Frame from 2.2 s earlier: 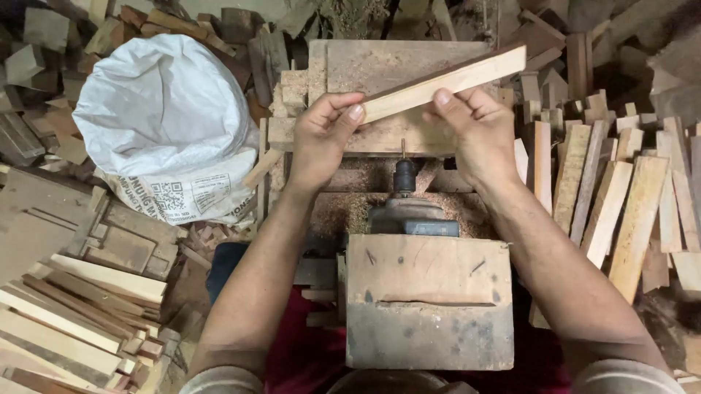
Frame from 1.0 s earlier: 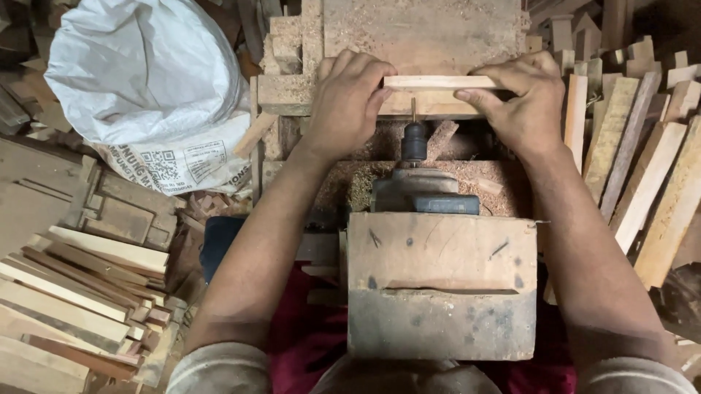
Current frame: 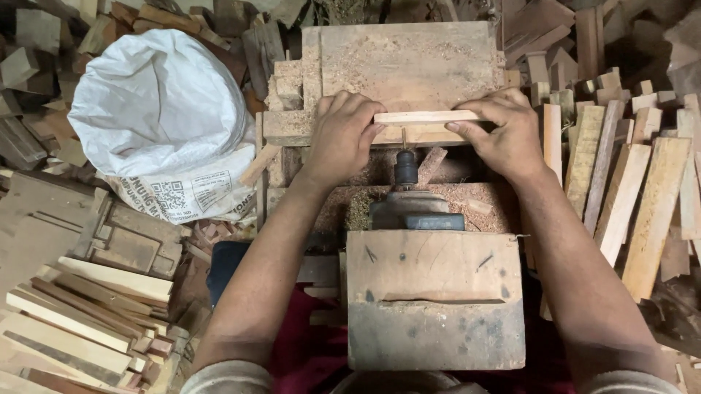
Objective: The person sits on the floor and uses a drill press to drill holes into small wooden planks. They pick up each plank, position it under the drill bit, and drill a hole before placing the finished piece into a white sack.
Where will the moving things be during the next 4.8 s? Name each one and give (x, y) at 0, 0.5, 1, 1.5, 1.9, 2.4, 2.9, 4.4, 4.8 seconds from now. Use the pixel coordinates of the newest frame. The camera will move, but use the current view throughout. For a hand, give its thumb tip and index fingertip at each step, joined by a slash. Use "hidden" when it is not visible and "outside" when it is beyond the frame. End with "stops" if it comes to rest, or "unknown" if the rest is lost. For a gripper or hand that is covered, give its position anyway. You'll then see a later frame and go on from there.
pale wooden plank with a brown side: (447, 116) (447, 120) (447, 122) (446, 125) (447, 127) (447, 134) (421, 115) (409, 116) (410, 118)
left hand: (382, 127)/(385, 112) (383, 128)/(386, 113) (384, 129)/(386, 115) (382, 132)/(385, 116) (379, 136)/(385, 117) (383, 142)/(386, 124) (378, 121)/(376, 110) (368, 120)/(367, 113) (370, 123)/(369, 110)
right hand: (448, 128)/(454, 107) (450, 130)/(457, 111) (450, 130)/(458, 113) (450, 133)/(457, 115) (451, 136)/(458, 117) (451, 143)/(458, 123) (434, 125)/(442, 106) (438, 126)/(449, 104) (432, 127)/(441, 110)

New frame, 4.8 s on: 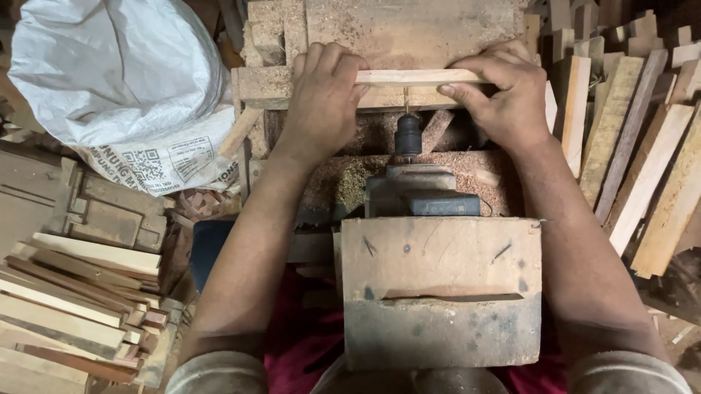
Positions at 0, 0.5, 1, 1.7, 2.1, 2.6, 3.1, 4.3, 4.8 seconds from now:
pale wooden plank with a brown side: (414, 77) (412, 81) (392, 68) (389, 79) (389, 82) (375, 72) (375, 78) (351, 74) (352, 82)
left hand: (365, 84)/(364, 67) (365, 88)/(365, 71) (318, 98)/(355, 63) (378, 86)/(367, 71) (374, 92)/(368, 73) (326, 90)/(356, 64) (375, 81)/(370, 64) (380, 80)/(380, 59) (368, 79)/(379, 64)
right hand: (440, 88)/(452, 66) (440, 90)/(452, 70) (443, 75)/(455, 58) (430, 87)/(442, 68) (431, 90)/(443, 70) (438, 80)/(445, 58) (437, 84)/(442, 64) (425, 81)/(427, 57) (426, 85)/(429, 65)

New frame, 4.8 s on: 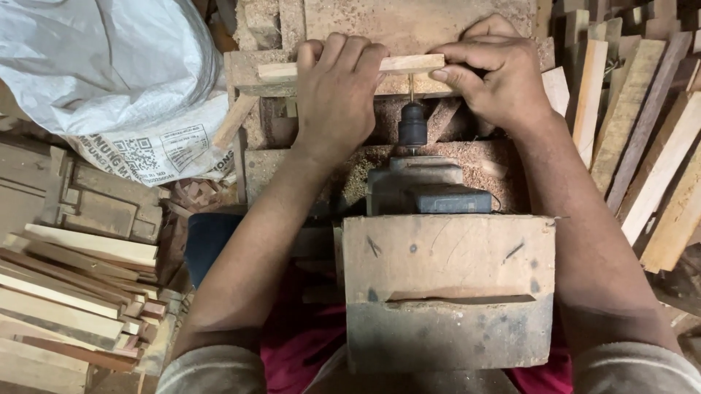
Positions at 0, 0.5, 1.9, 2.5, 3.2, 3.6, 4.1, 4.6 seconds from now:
pale wooden plank with a brown side: (352, 68) (352, 72) (157, 68) (161, 49) stops
yellowish wooden plank with a dark edge: (677, 201) (677, 201) (677, 201) (677, 201) (677, 201) outside outside (655, 24)
left hand: (370, 65)/(381, 48) (367, 73)/(381, 52) (152, 86)/(161, 91) (129, 80)/(136, 73) (374, 55)/(379, 42) (389, 71)/(395, 60) (383, 68)/(387, 60) (371, 69)/(375, 51)
right hand: (431, 71)/(435, 50) (432, 76)/(435, 53) (517, 51)/(520, 20) (572, 58)/(574, 29) outside (683, 161)/outside outside (699, 17)/(674, 51)

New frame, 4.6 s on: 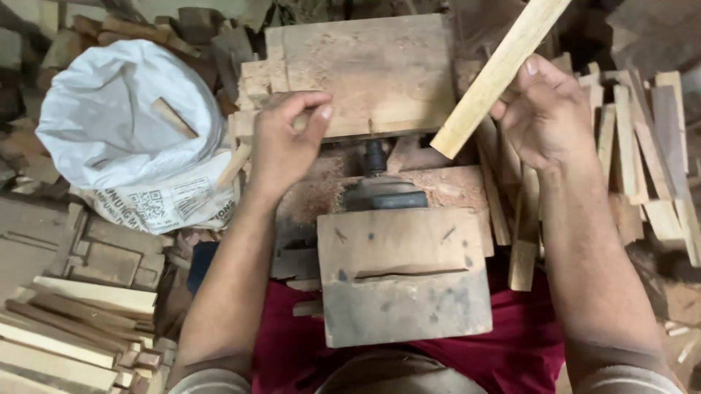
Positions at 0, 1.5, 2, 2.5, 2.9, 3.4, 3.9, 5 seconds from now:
yellowish wooden plank with a dark edge: (504, 70) (410, 109) (412, 112) (413, 116) (395, 110) (396, 113) (374, 110) (359, 111)
left hand: (329, 109)/(331, 99) (351, 121)/(355, 108) (350, 123)/(357, 110) (348, 125)/(357, 116) (351, 118)/(342, 111) (347, 123)/(345, 115) (349, 115)/(343, 112) (353, 115)/(341, 109)
right hand: (522, 64)/(519, 85) (415, 117)/(430, 100) (417, 119)/(432, 104) (418, 123)/(430, 108) (400, 117)/(414, 99) (400, 120)/(413, 104) (389, 118)/(400, 101) (391, 118)/(400, 102)

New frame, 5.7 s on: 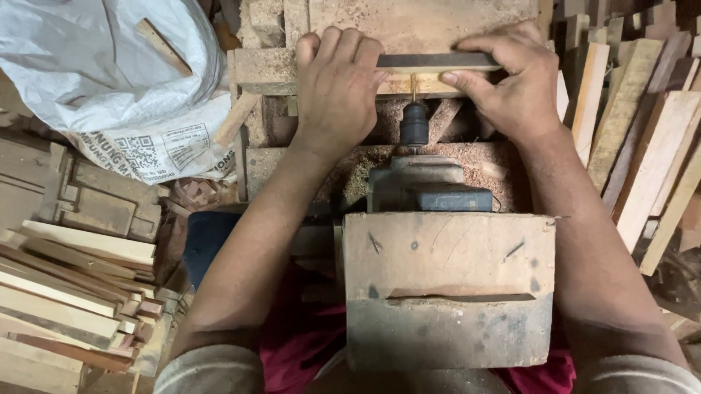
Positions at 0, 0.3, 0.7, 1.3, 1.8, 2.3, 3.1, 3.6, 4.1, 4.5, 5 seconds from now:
yellowish wooden plank with a dark edge: (402, 62) (387, 58) (387, 63) (363, 54) (364, 62) (365, 76) (189, 43) (97, 35) hidden hidden hidden
left hand: (383, 62)/(373, 55) (389, 64)/(377, 53) (385, 69)/(378, 57) (386, 59)/(382, 41) (378, 64)/(379, 52) (367, 76)/(382, 60) (179, 74)/(185, 64) (113, 62)/(112, 53) (116, 66)/(117, 57) outside (386, 78)/(390, 70)
right hand: (444, 70)/(462, 38) (439, 68)/(452, 50) (441, 72)/(453, 55) (432, 63)/(438, 47) (433, 72)/(438, 52) (431, 82)/(436, 63) (499, 55)/(510, 18) unknown

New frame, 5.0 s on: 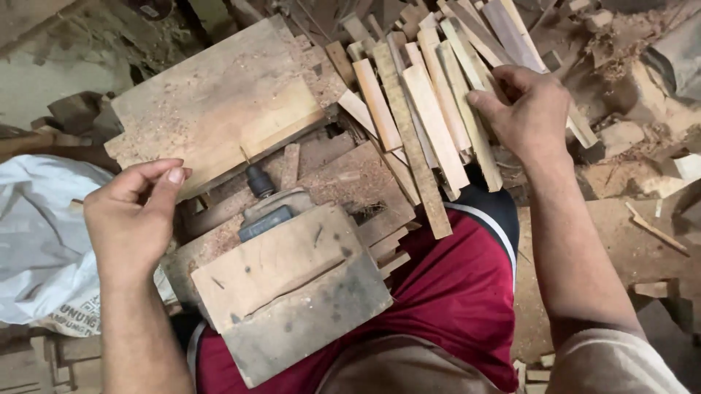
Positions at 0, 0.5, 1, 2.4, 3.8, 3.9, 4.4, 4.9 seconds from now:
cream wooden plank: (436, 128) (435, 126) (273, 79) (274, 116) (281, 124) (274, 117) (260, 128) (261, 132)
left hand: (177, 170)/(177, 164) (171, 167)/(171, 161) (167, 167)/(149, 136) (215, 153)/(212, 143) (224, 159)/(223, 146) (215, 151)/(213, 138) (218, 155)/(202, 151) (214, 160)/(205, 156)
right hand: (471, 97)/(490, 77) (418, 124)/(444, 116) (275, 96)/(259, 69) (275, 124)/(275, 106) (277, 131)/(278, 113) (270, 126)/(271, 114) (254, 134)/(259, 123) (255, 139)/(263, 127)

